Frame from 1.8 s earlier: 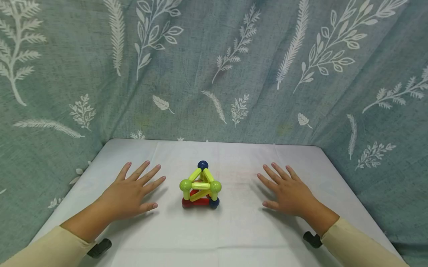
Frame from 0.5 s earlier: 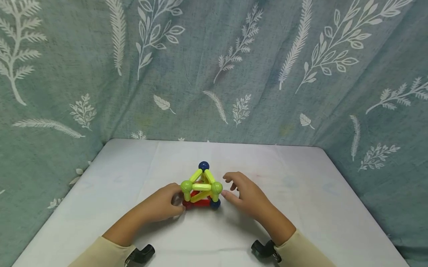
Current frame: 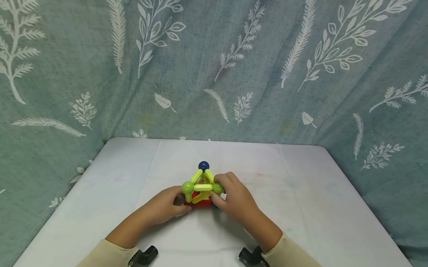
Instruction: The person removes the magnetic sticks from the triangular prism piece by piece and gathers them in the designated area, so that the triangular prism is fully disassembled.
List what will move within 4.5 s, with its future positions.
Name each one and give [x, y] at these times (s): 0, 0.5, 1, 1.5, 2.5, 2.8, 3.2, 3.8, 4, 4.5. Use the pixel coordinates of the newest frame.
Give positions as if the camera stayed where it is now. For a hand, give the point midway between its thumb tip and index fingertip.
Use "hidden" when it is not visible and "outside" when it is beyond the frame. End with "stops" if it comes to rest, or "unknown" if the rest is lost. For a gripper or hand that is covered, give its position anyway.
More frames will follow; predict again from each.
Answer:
green magnetic ball: [218, 188] [218, 189] [218, 190] [220, 191] [230, 182] [233, 180] [242, 175] stops
right hand: [205, 188] [205, 188] [205, 189] [206, 190] [215, 182] [219, 179] [227, 174] [230, 177] stops

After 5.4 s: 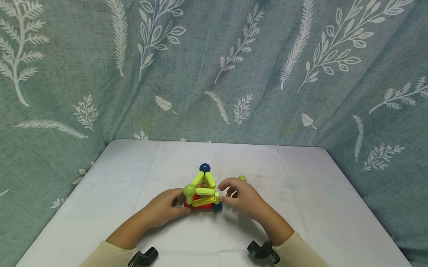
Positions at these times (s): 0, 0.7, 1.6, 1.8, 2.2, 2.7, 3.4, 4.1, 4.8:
short lime magnetic stick: [217, 198] [217, 197] [217, 194] [217, 194] [219, 194] [231, 190] [251, 183] [269, 180] [270, 183]
right hand: [212, 193] [207, 201] [208, 197] [208, 196] [212, 195] [224, 192] [244, 185] [262, 182] [263, 182]

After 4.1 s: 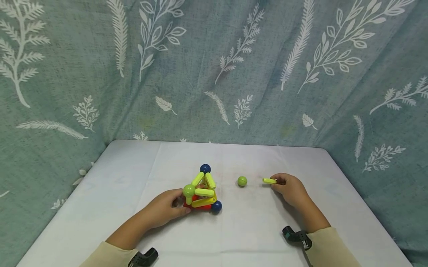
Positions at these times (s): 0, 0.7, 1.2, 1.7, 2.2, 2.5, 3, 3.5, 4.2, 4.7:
long yellow magnetic stick: [204, 202] [204, 202] [204, 202] [204, 202] [204, 202] [203, 203] [205, 211] [206, 209] [227, 205] [252, 193]
right hand: [262, 182] [264, 182] [245, 184] [216, 198] [200, 203] [199, 204] [201, 210] [203, 210] [226, 203] [249, 191]

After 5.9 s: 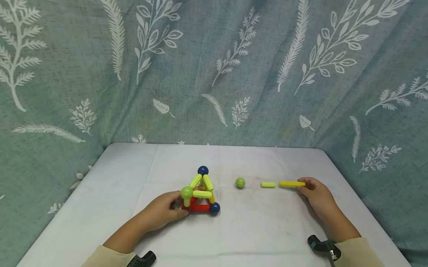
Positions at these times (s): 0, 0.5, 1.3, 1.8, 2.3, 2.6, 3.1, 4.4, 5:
short lime magnetic stick: [203, 194] [203, 194] [203, 194] [203, 194] [203, 194] [203, 194] [203, 194] [201, 200] [209, 201]
right hand: [289, 184] [295, 184] [295, 185] [299, 181] [296, 172] [265, 172] [221, 191] [194, 199] [202, 200]

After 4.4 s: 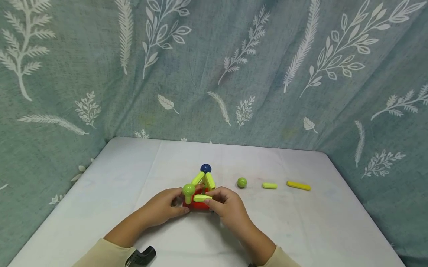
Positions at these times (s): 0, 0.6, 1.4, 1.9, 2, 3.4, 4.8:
short lime magnetic stick: [203, 198] [210, 199] [245, 194] [262, 191] [264, 192] [271, 192] [272, 192]
right hand: [197, 197] [205, 198] [238, 194] [255, 191] [257, 191] [268, 192] [209, 186]

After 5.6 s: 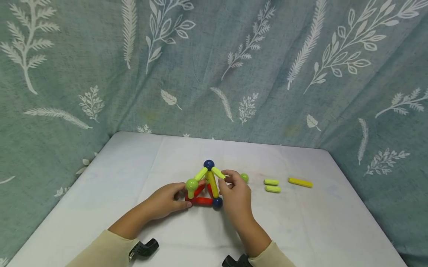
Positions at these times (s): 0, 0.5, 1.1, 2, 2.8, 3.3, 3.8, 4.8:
short lime magnetic stick: [219, 173] [222, 175] [224, 181] [252, 193] [272, 198] [277, 196] stops
right hand: [212, 175] [217, 175] [220, 181] [247, 193] [267, 197] [272, 196] [274, 194] [217, 193]

